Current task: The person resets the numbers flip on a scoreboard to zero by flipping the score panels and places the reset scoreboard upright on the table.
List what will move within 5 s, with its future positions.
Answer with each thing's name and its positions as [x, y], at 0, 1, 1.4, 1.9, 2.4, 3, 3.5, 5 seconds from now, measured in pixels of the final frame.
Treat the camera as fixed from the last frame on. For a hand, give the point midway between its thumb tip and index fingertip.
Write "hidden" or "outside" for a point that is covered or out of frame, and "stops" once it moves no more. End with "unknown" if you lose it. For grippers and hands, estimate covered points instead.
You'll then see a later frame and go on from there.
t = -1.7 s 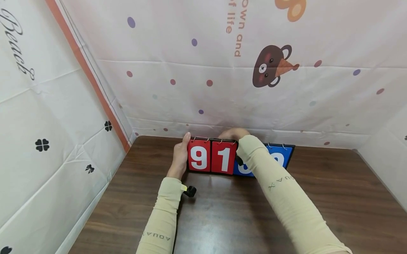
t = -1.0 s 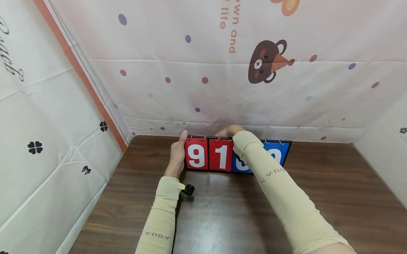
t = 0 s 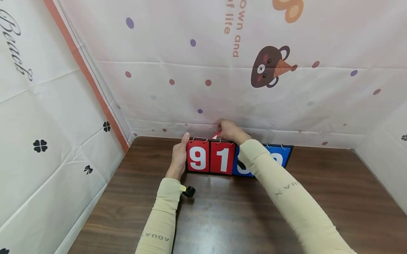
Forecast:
red 0/1 number card: [217, 134] [218, 125] [218, 124] [218, 131] [218, 146] [221, 159] stops
right hand: [219, 131] [220, 115] [221, 115] [225, 129] [226, 157] [224, 179] [222, 177] [198, 141]

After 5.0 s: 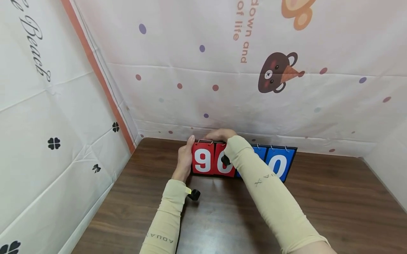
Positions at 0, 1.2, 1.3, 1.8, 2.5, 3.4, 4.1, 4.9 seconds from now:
red 8/9 number card: hidden hidden hidden [203, 134] [203, 124] [200, 157] stops

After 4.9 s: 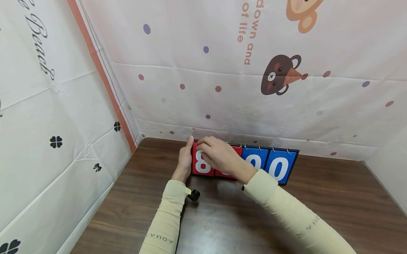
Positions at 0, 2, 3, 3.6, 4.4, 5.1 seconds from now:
red 7/8 number card: hidden hidden [205, 129] [201, 130] [202, 162] [204, 161]
right hand: [200, 154] [207, 141] [209, 123] [207, 126] [205, 181] [208, 181]

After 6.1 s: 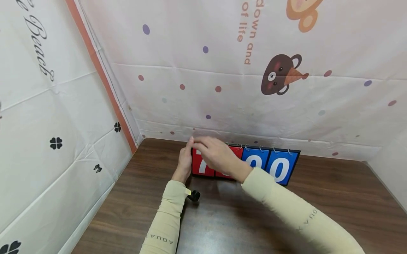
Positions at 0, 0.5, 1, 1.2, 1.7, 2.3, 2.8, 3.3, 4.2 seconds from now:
red 6/7 number card: hidden hidden hidden hidden hidden hidden hidden [202, 134] [200, 144]
right hand: [197, 150] [201, 137] [206, 144] [206, 146] [205, 142] [207, 139] [205, 144] [203, 131] [202, 149]

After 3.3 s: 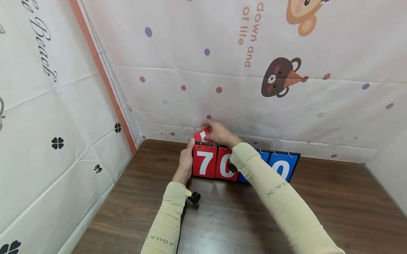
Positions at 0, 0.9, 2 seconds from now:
red 6/7 number card: [202, 135] [201, 145] [205, 162]
right hand: [204, 132] [203, 149] [208, 182]

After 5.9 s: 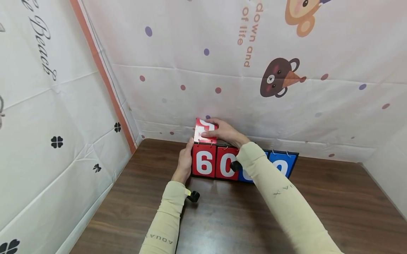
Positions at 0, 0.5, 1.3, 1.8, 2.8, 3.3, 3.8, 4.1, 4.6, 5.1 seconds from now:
red 5/6 number card: [205, 131] [206, 123] [205, 163] stops
red 4/5 number card: hidden hidden hidden hidden hidden hidden hidden [205, 138] [204, 123] [200, 149]
right hand: [205, 127] [211, 111] [207, 182] [204, 182] [206, 142] unknown

